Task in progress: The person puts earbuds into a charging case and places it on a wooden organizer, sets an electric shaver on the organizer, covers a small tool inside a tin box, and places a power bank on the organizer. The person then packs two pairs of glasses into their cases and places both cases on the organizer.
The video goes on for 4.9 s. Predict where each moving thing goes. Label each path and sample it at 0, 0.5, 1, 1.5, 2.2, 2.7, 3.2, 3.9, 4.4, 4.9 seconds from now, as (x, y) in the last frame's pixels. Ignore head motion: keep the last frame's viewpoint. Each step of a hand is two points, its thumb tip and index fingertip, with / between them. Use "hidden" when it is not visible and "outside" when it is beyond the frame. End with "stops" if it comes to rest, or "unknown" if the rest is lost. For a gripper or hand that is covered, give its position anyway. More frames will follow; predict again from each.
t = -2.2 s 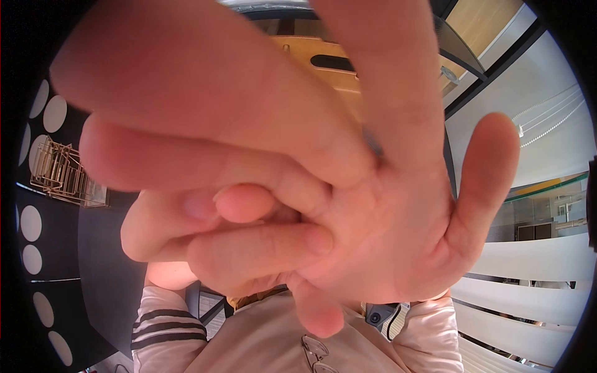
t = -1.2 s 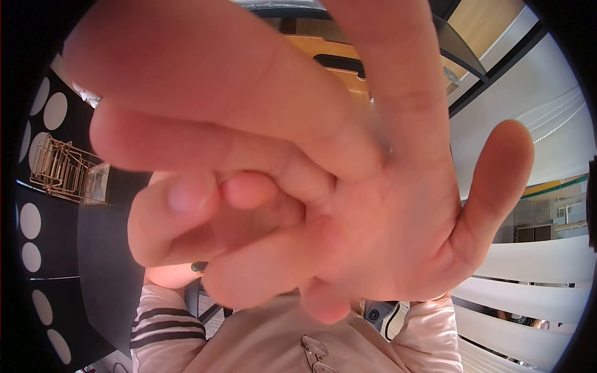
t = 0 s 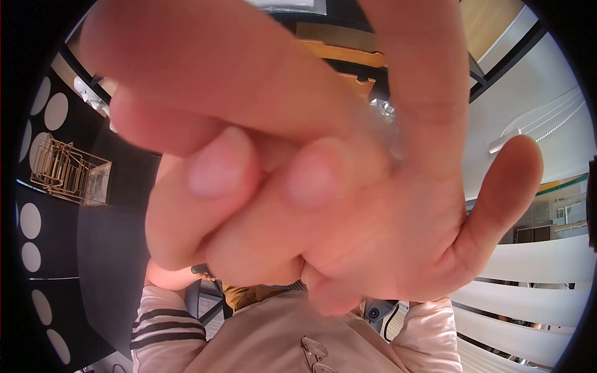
white earbud charging case: hidden hidden hidden hidden hidden (298, 224) (298, 224) (352, 198) (346, 174) (347, 173)
left hand: (294, 278)/(294, 225) (308, 245)/(315, 199) (303, 257)/(311, 214) (299, 230)/(288, 187) (320, 264)/(294, 214) (94, 102)/(131, 134) (317, 146)/(266, 150) (329, 202)/(328, 186) (334, 192)/(329, 168) (328, 182)/(335, 161)
right hand: (418, 79)/(340, 68) (419, 74)/(345, 62) (407, 67)/(337, 58) (400, 70)/(337, 63) (387, 60)/(317, 51) (493, 61)/(496, 105) (380, 119)/(391, 142) (364, 204)/(360, 186) (349, 194)/(348, 167) (351, 192)/(350, 157)

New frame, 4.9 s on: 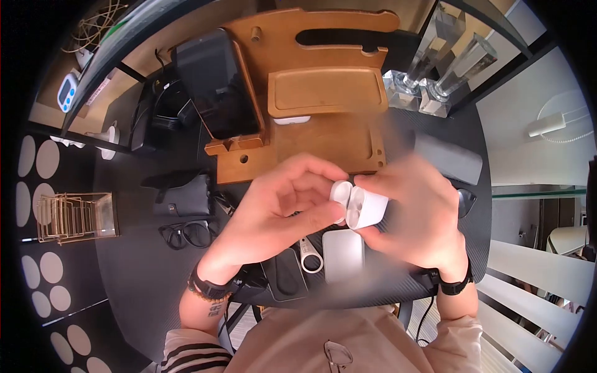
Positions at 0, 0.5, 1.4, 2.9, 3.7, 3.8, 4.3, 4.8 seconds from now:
white earbud charging case: (361, 206) (375, 173) (362, 191) (361, 206) (363, 194) (360, 197) (359, 206) (357, 212)
white wireless earbud: (329, 211) (329, 211) (325, 217) (344, 226) (372, 215) (368, 219) (364, 230) (362, 236)
left hand: (337, 212)/(344, 178) (321, 229)/(327, 206) (310, 217)/(318, 205) (319, 242)/(322, 198) (324, 236)/(341, 208) (323, 235)/(339, 206) (317, 224)/(326, 202) (316, 227)/(320, 216)
right hand: (369, 217)/(363, 178) (377, 189)/(385, 151) (363, 209)/(372, 165) (359, 224)/(357, 179) (370, 222)/(376, 161) (369, 222)/(376, 164) (368, 232)/(366, 178) (366, 231)/(364, 183)

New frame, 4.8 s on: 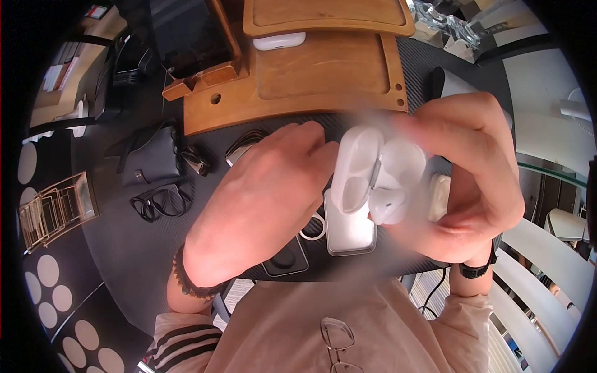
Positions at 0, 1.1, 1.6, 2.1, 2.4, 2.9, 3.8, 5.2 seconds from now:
white earbud charging case: (384, 170) (385, 167) (380, 164) (382, 170) (375, 166) (375, 183) (383, 172) (363, 100)
white wireless earbud: (386, 205) (370, 197) (362, 200) (361, 200) (360, 201) (369, 215) hidden hidden
white wireless earbud: hidden (335, 175) (330, 178) (337, 170) (345, 184) (358, 193) hidden hidden
left hand: (314, 185)/(320, 169) (293, 206)/(304, 162) (278, 186)/(286, 145) (323, 192)/(307, 132) (290, 144)/(282, 87) (312, 217)/(313, 134) (270, 157)/(244, 131) (54, 141)/(86, 177)
right hand: (391, 198)/(401, 122) (390, 183)/(390, 122) (380, 172)/(381, 122) (362, 171)/(380, 120) (364, 186)/(381, 127) (378, 191)/(381, 131) (383, 188)/(392, 133) (363, 141)/(355, 95)

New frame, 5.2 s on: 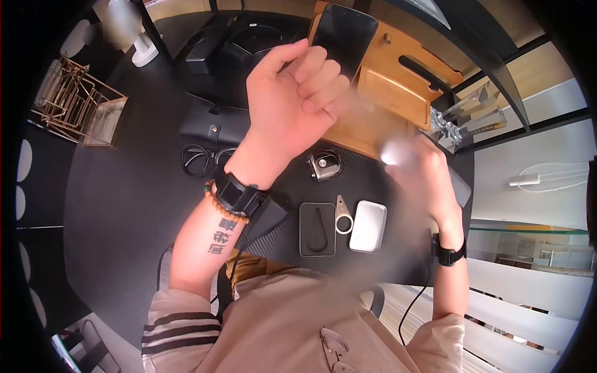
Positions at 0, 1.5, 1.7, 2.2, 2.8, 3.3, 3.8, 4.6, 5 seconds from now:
white earbud charging case: (396, 153) (359, 117) stops
black electric shaver body: (325, 165) (325, 165) (325, 165) (325, 165) (325, 165) (329, 167) (336, 170) (335, 172) (408, 150)
twin rotary shaver head: hidden hidden hidden hidden (282, 143) hidden hidden (307, 144) (412, 107)
left hand: (303, 41)/(291, 79) (313, 48)/(300, 79) (323, 54)/(294, 85) (364, 65)/(346, 99) (420, 207)/(419, 223) (310, 134)/(311, 108) (291, 161)/(300, 115) (295, 159)/(314, 118) (391, 151)/(376, 58)
right hand: (395, 170)/(399, 146) (366, 156)/(370, 151) (366, 151)/(379, 154) (366, 154)/(380, 175) (345, 159)/(343, 145) (339, 181)/(340, 154) (349, 187)/(351, 161) (345, 186)/(348, 160) (414, 172)/(423, 124)

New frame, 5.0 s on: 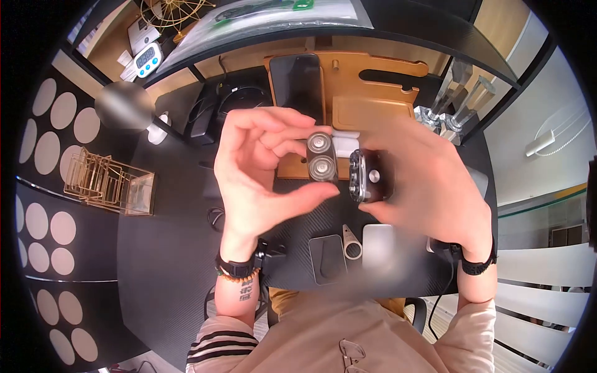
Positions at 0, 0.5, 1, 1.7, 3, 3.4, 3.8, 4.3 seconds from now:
black electric shaver body: (372, 176) (385, 206) (389, 218) (388, 231) (384, 231) (383, 230) (386, 233) (385, 228)
twin rotary shaver head: (322, 157) (344, 207) (347, 216) (344, 230) (337, 238) (334, 236) (342, 237) (343, 231)
left hand: (333, 194)/(283, 122) (348, 263)/(291, 174) (343, 285)/(302, 171) (356, 294)/(367, 181) (355, 293)/(346, 183) (353, 296)/(341, 179) (348, 300)/(356, 187) (344, 303)/(361, 182)
right hand: (383, 197)/(369, 152) (375, 231)/(371, 164) (370, 237)/(369, 167) (363, 220)/(379, 167) (351, 254)/(373, 175) (351, 257)/(376, 173) (359, 227)/(365, 174) (357, 232)/(371, 164)

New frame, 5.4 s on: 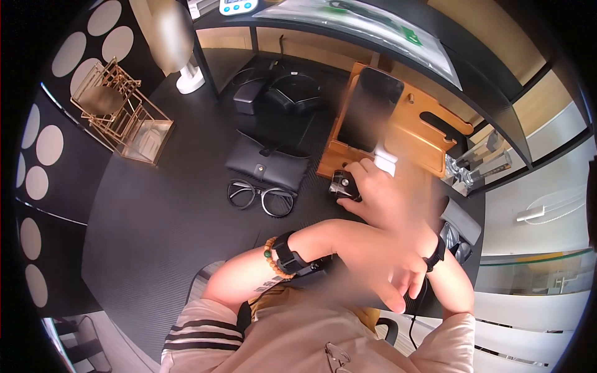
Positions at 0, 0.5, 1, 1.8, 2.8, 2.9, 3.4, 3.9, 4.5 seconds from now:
black electric shaver body: (348, 185) (338, 168) (341, 164) hidden (350, 167) stops
twin rotary shaver head: (335, 184) (330, 168) (332, 164) hidden (339, 164) stops
small metal tool with ring: hidden hidden hidden hidden (399, 258) (399, 258) (378, 253) (380, 253) (374, 254)
left hand: (398, 312)/(406, 295) (397, 309)/(412, 287) (401, 298)/(418, 278) (401, 196)/(402, 171) (393, 263)/(405, 240) (378, 273)/(400, 244) (364, 262)/(381, 232) (369, 259)/(384, 232) (361, 262)/(376, 243)
right hand: (346, 200)/(356, 179) (340, 183)/(350, 169) (344, 180)/(352, 175) outside (403, 302)/(407, 300) stops

